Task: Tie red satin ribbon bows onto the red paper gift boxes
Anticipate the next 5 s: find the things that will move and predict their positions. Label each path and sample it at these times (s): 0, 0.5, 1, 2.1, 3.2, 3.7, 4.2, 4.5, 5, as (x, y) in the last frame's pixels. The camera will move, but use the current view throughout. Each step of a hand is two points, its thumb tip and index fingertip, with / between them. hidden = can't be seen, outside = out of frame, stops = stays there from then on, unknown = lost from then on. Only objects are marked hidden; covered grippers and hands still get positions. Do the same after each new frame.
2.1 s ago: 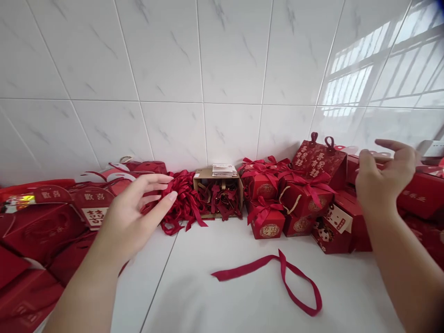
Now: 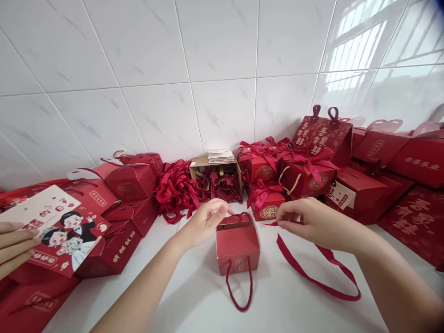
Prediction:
red satin ribbon: (340, 277) (334, 274) (328, 276) (326, 274) (325, 276) (288, 234) (315, 265) (234, 228) (230, 243)
small red gift box with cord handle: (237, 245) (238, 265) (242, 273) (249, 277) (247, 275) (243, 275) (246, 268) (244, 276) (241, 277)
left hand: (229, 207)/(233, 217) (232, 228)/(248, 232) (229, 208)/(236, 228) (241, 259)/(254, 272) (252, 238)/(251, 255) (224, 266)/(204, 268) (235, 234)/(223, 246) (235, 241)/(230, 249) (225, 251)/(225, 241)
right hand: (282, 222)/(283, 231) (286, 237)/(285, 245) (284, 242)/(282, 248) (284, 244)/(285, 251) (266, 249)/(257, 236) (299, 206)/(288, 218) (275, 219)/(268, 238) (239, 231)/(240, 247) (236, 243)/(241, 257)

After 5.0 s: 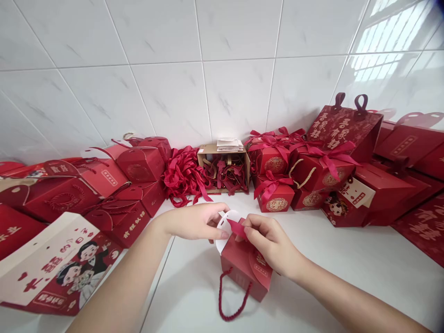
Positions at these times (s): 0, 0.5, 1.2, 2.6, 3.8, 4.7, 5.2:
red satin ribbon: (237, 228) (235, 228) (253, 232) (285, 258) (263, 244) (289, 243) (321, 231)
small red gift box with cord handle: (247, 262) (246, 262) (257, 265) (257, 265) (257, 265) (257, 265) (269, 288)
left hand: (231, 236)/(231, 227) (236, 222)/(234, 228) (221, 204)/(221, 205) (244, 258)/(218, 265) (225, 275)/(231, 277) (197, 203)/(196, 202) (241, 141)/(244, 146)
right hand: (243, 230)/(247, 243) (241, 230)/(241, 243) (288, 213)/(286, 218) (304, 274)/(306, 277) (304, 288)/(297, 320) (375, 217)/(360, 202) (362, 142)/(330, 160)

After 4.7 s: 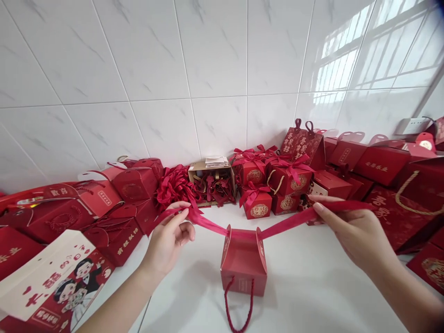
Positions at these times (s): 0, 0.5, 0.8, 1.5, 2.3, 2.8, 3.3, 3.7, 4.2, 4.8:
red satin ribbon: (260, 234) (266, 214) (265, 214) (246, 241) (246, 188) (237, 202) (241, 219) (244, 246) (243, 247) (246, 250)
left hand: (189, 211)/(188, 210) (216, 162)/(219, 165) (221, 161)/(223, 167) (224, 165)/(226, 167) (248, 185)/(238, 161) (231, 192)/(234, 183) (190, 206)/(201, 199) (190, 253)/(195, 253) (237, 248)/(225, 242) (239, 251)/(223, 257)
right hand: (314, 208)/(309, 199) (278, 160)/(272, 171) (279, 155)/(276, 167) (273, 155)/(272, 171) (248, 188)/(237, 191) (262, 206)/(240, 208) (298, 212)/(293, 218) (310, 245)/(308, 242) (252, 261)/(247, 237) (265, 250)/(274, 261)

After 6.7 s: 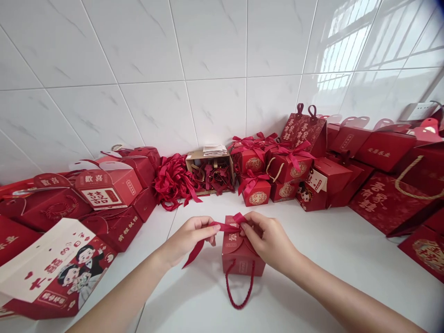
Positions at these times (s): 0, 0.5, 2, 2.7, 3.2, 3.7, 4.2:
red satin ribbon: (234, 226) (238, 216) (244, 227) (244, 240) (242, 243) (239, 244) (238, 247)
small red gift box with cord handle: (243, 248) (243, 248) (239, 250) (242, 259) (242, 257) (239, 258) (237, 259)
left hand: (222, 225)/(220, 237) (237, 192)/(252, 195) (233, 218)/(228, 220) (235, 240)/(236, 243) (238, 240)/(244, 238) (229, 237)/(236, 238) (225, 231)/(230, 233)
right hand: (243, 225)/(239, 230) (236, 227)/(242, 239) (242, 223)/(239, 236) (261, 242)/(253, 233) (253, 262)/(264, 254) (255, 235)/(232, 233) (254, 257)/(228, 259)

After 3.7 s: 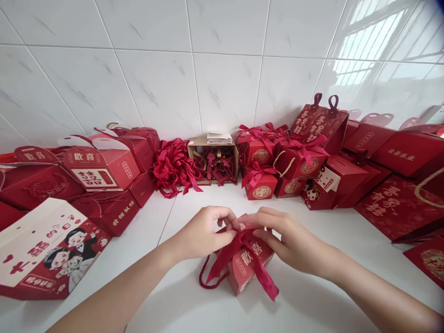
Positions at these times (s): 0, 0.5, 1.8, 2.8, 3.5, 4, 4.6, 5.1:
red satin ribbon: (243, 240) (242, 243) (246, 247) (244, 251) (252, 239) (256, 239) (251, 239) (244, 240)
left hand: (233, 232)/(240, 233) (228, 225)/(233, 227) (240, 234)/(232, 240) (253, 237)/(225, 238) (251, 242)/(235, 245) (254, 240)/(251, 240) (250, 240)/(246, 241) (245, 222)/(231, 232)
right hand: (261, 232)/(237, 229) (258, 255)/(231, 256) (261, 260)/(245, 271) (262, 256)/(244, 270) (273, 221)/(280, 221) (263, 232)/(268, 238) (273, 230)/(281, 238) (274, 216)/(270, 222)

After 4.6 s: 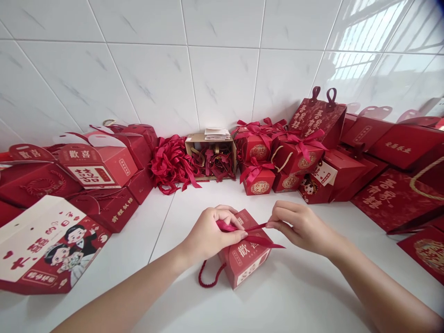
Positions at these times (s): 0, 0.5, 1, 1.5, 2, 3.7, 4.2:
red satin ribbon: (248, 232) (241, 233) (231, 227) (237, 218) (261, 138) (265, 140) (265, 140)
small red gift box with cord handle: (244, 252) (244, 250) (240, 251) (243, 244) (264, 158) stops
red satin ribbon: hidden hidden hidden hidden hidden (242, 222) (253, 229)
left hand: (247, 233)/(243, 235) (241, 216)/(228, 226) (217, 193)/(225, 203) (216, 200)/(218, 206) (213, 199)/(217, 204) (274, 288)/(277, 284) (202, 303)/(225, 285)
right hand: (270, 223)/(277, 231) (270, 210)/(267, 215) (242, 234)/(243, 236) (251, 218)/(251, 224) (269, 139)/(271, 138) (244, 211)/(235, 212) (242, 216)/(245, 222)

